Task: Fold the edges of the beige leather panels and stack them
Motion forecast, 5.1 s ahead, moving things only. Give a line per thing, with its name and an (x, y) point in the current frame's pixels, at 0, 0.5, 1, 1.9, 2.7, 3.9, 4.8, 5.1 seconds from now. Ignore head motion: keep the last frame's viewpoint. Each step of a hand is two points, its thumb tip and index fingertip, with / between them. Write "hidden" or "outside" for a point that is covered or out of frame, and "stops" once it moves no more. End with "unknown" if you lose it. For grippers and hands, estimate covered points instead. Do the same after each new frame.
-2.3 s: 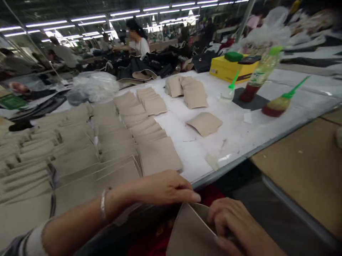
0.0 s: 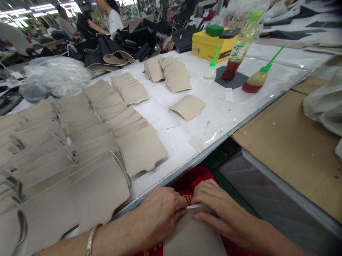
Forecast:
beige leather panel: (193, 235) (192, 236) (193, 233) (190, 232) (189, 238) (228, 142) (187, 103) (187, 103)
beige leather panel: (142, 149) (142, 149) (142, 149) (142, 149) (142, 149) (142, 149) (162, 156) (174, 187)
left hand: (184, 211)/(179, 223) (182, 211)/(172, 220) (187, 211)/(178, 218) (173, 210)/(177, 213) (178, 211)/(167, 220) (156, 168)/(157, 150) (166, 175)/(174, 162) (157, 168)/(163, 169)
right hand: (196, 215)/(195, 214) (200, 211)/(206, 216) (200, 209)/(203, 213) (186, 209)/(185, 211) (179, 205)/(189, 219) (229, 119)/(226, 107) (163, 142)/(163, 146) (180, 178)/(173, 175)

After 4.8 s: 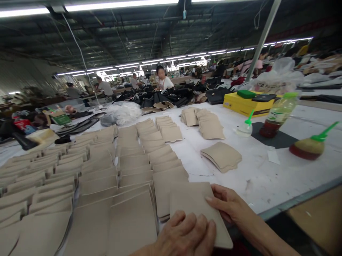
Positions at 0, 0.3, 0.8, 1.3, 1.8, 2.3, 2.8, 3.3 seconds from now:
beige leather panel: (197, 210) outside outside outside outside outside outside outside
left hand: (205, 238)/(214, 226) (198, 225)/(203, 229) outside (203, 227)/(203, 235) outside outside outside outside
right hand: (203, 196)/(199, 198) (225, 252)/(214, 243) outside outside outside outside outside outside

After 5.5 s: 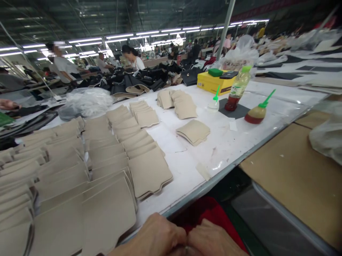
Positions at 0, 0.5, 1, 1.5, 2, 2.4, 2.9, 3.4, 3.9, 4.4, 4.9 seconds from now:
beige leather panel: (185, 252) (202, 220) (217, 117) (194, 132) stops
beige leather panel: (150, 171) (150, 171) (150, 171) (154, 169) (187, 211) (184, 244) (178, 254) outside (171, 231) outside outside
left hand: outside (176, 217)/(175, 228) (150, 188)/(158, 172) (159, 190)/(166, 175) (175, 209)/(180, 196) (171, 216)/(176, 226) (176, 221)/(178, 224) (175, 225)/(175, 230) (171, 187)/(170, 192) (190, 239)/(180, 254) outside

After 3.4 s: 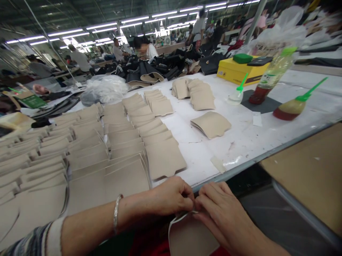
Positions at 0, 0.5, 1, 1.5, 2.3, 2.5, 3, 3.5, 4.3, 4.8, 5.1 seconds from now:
beige leather panel: (191, 236) (188, 213) (201, 255) outside outside outside outside outside (226, 227) (263, 108) (209, 118)
beige leather panel: (165, 158) (165, 158) (165, 158) (165, 158) (165, 158) (165, 158) (165, 158) (165, 158) (165, 158) (165, 158) (171, 155)
left hand: (190, 207)/(190, 212) (187, 173)/(187, 178) (205, 222)/(194, 233) (189, 250)/(182, 254) (207, 254)/outside (207, 252)/outside (208, 245)/outside (217, 247)/(200, 249) (199, 218)/(192, 230) (161, 174)/(170, 161) (167, 170)/(175, 162)
right hand: (195, 209)/(198, 212) (208, 209)/(213, 223) (207, 229)/(211, 236) (216, 244)/outside (218, 245)/outside (228, 251)/(214, 237) (234, 254)/(220, 223) (228, 250)/outside unknown

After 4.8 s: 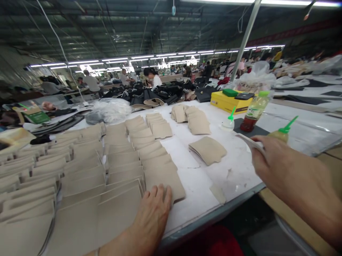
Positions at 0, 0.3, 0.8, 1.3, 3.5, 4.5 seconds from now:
beige leather panel: (250, 142) (206, 145) (209, 146) stops
beige leather panel: (165, 179) (171, 182) (209, 221) outside outside outside
left hand: (160, 203)/(169, 188) (166, 199)/(174, 190) (207, 247)/(213, 239) (199, 243)/(199, 255) outside outside
right hand: (250, 151)/(248, 143) (204, 150)/(207, 150) (211, 208)/(208, 213) (219, 252)/outside outside outside

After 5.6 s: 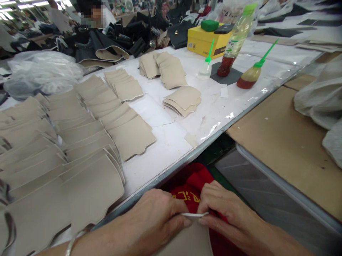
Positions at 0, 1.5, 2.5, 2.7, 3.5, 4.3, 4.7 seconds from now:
beige leather panel: (190, 238) (231, 130) (188, 94) stops
beige leather panel: (131, 137) (131, 137) (160, 142) (175, 156) (179, 208) (170, 223) (164, 210)
left hand: (188, 219)/(179, 231) (138, 154)/(140, 138) unknown
right hand: (198, 214)/(205, 224) (235, 117)/(233, 105) (164, 123)/(170, 133) (178, 142)/(181, 146) (184, 187)/(180, 188) (172, 198)/(177, 203) (174, 209)/(185, 216)

